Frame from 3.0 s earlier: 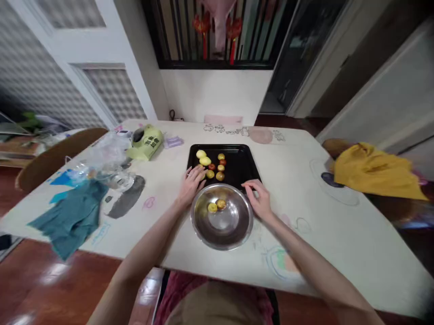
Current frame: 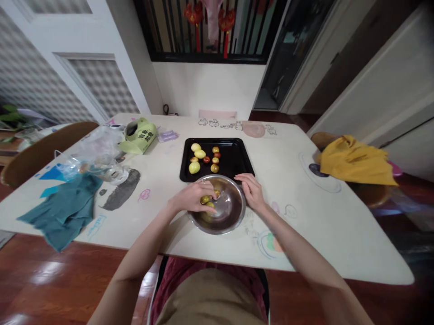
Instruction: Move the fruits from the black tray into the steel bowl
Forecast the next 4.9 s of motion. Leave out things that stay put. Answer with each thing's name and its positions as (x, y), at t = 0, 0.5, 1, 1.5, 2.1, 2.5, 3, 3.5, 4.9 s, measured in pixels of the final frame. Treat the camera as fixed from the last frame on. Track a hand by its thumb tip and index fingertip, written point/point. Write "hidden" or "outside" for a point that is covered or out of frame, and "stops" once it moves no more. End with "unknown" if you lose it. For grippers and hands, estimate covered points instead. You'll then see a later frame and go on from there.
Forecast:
yellow speckled jujube: (214, 168) (214, 168) (215, 171) (216, 172) (221, 185) (224, 198) (222, 202) (222, 207) (222, 207)
red and yellow jujube: (215, 161) (215, 161) (215, 161) (215, 161) (215, 161) (215, 161) (215, 161) (215, 161) (219, 170)
left hand: (217, 213)/(216, 203) (207, 185)/(209, 192) (207, 183)/(210, 190) (206, 184)/(209, 191) (207, 186)/(211, 192) (209, 192)/(210, 197) stops
right hand: (243, 182)/(233, 181) (219, 168)/(214, 165) (216, 175)/(214, 170) (216, 175)/(212, 171) (222, 191)/(216, 187) (228, 201)/(220, 202) (228, 204)/(220, 206) (228, 175)/(222, 174) (220, 175)/(216, 168)

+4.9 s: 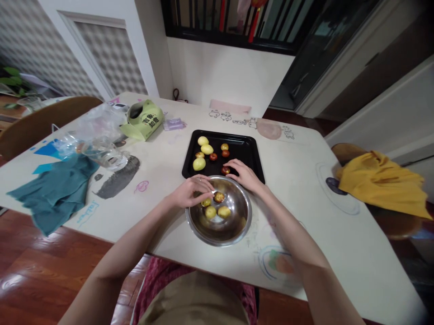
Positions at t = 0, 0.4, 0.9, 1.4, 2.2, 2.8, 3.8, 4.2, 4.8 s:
red and yellow jujube: (225, 170) (225, 172) (232, 169) (229, 204) stops
orange-yellow jujube: (199, 155) (199, 155) (199, 155) (199, 155) (199, 155) hidden (198, 154) (196, 152) (217, 177)
greenish-yellow lemon: (199, 163) (199, 163) (199, 163) (199, 163) (199, 164) (200, 163) (200, 164) (212, 172) (212, 172)
left hand: (213, 196)/(212, 203) (213, 196)/(211, 203) (214, 196)/(213, 203) (213, 196)/(211, 203) (196, 165)/(202, 159) (201, 163)/(204, 156) (205, 167)/(205, 157) (200, 162)/(202, 158) (214, 184)/(222, 176)
right hand: (226, 175)/(222, 167) (226, 176)/(220, 169) (232, 175)/(225, 166) (234, 207)/(225, 209) (228, 188)/(223, 190) (222, 190)/(218, 193) (222, 190)/(218, 193) (222, 190)/(218, 193) (225, 186)/(222, 183)

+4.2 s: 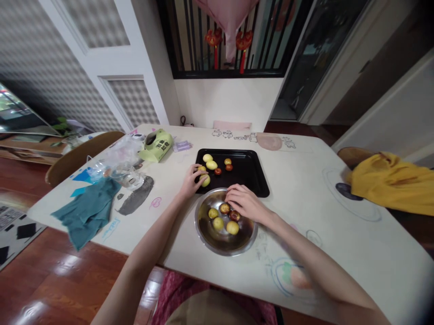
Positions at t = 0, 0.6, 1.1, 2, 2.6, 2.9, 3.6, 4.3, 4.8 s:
orange-yellow jujube: (201, 169) (220, 188) (225, 201) (222, 220) stops
red jujube: (229, 167) (229, 167) (229, 167) (229, 167) (229, 167) (229, 167) (233, 170) (231, 196) (222, 230)
left hand: (206, 177)/(207, 174) (218, 195)/(224, 187) (222, 211)/(227, 202) (214, 203)/(218, 210) (214, 203)/(216, 210) (215, 200)/(220, 208) stops
right hand: (227, 202)/(225, 205) (229, 196)/(226, 194) (222, 208)/(226, 198) (226, 221)/(221, 221) (228, 205)/(224, 208) (237, 180)/(230, 174) (236, 176)/(229, 170) (235, 201)/(228, 195) (228, 236)/(216, 233)

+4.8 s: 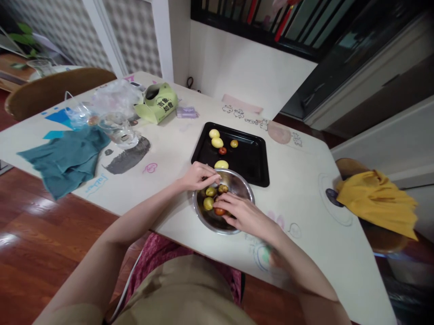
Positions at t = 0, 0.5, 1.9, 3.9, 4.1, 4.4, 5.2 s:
green-brown jujube: (234, 144) (234, 144) (234, 149) hidden hidden hidden (232, 213)
left hand: (220, 177)/(218, 186) (219, 177)/(218, 187) (220, 179)/(218, 187) (220, 179)/(216, 187) (219, 180)/(216, 187) (219, 178)/(218, 186) (219, 154)/(228, 152)
right hand: (223, 215)/(212, 210) (217, 210)/(212, 210) (235, 153)/(229, 147) (225, 216)/(214, 214) (222, 215)/(211, 214) (225, 215)/(215, 212) (252, 208)/(243, 194)

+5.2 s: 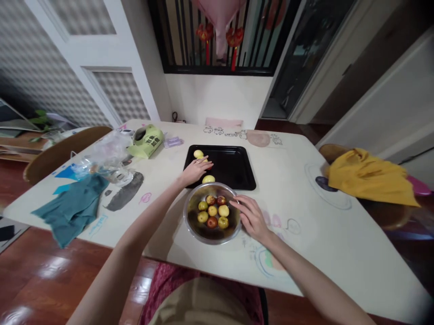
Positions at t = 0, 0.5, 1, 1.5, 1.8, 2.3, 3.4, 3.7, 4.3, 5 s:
dark red jujube: (206, 167) (207, 168) (205, 225) (205, 224) stops
greenish-yellow lemon: (208, 180) (208, 180) (208, 180) (208, 180) (208, 180) (209, 179) (203, 172) (206, 183) (214, 197) (217, 202)
left hand: (206, 171)/(213, 166) (208, 172)/(214, 165) (206, 230)/(213, 227) (209, 231)/(209, 224) (209, 225)/(210, 216) (206, 182)/(208, 180) (205, 177)/(205, 167) (209, 191)/(210, 179) (213, 205)/(223, 197) (214, 211)/(224, 195)

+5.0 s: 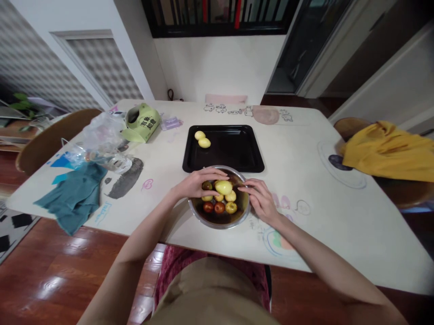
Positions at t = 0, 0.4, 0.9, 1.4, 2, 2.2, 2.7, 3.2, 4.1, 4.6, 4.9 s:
yellow lemon: (204, 143) (204, 143) (204, 143) (204, 145) (201, 151) (196, 155) (187, 149) (200, 172) (205, 188) stops
pale yellow lemon: (200, 135) (200, 135) (200, 135) (200, 135) (200, 135) (200, 135) (198, 136) (201, 139) (226, 179) (224, 197) (220, 201)
left hand: (220, 196)/(230, 180) (212, 169)/(218, 165) (196, 158)/(203, 158) (194, 155)/(200, 152) (205, 161)/(200, 147) (202, 159)/(199, 148) (193, 153)/(189, 143) (205, 181)/(207, 165) (209, 199)/(215, 184) stops
right hand: (250, 197)/(237, 190) (252, 185)/(240, 179) (210, 150)/(204, 141) (207, 152)/(203, 144) (204, 158)/(201, 148) (201, 160)/(197, 151) (201, 142)/(193, 134) (203, 145)/(197, 137) (227, 187)/(221, 174) (225, 205)/(221, 192) (222, 208)/(214, 199)

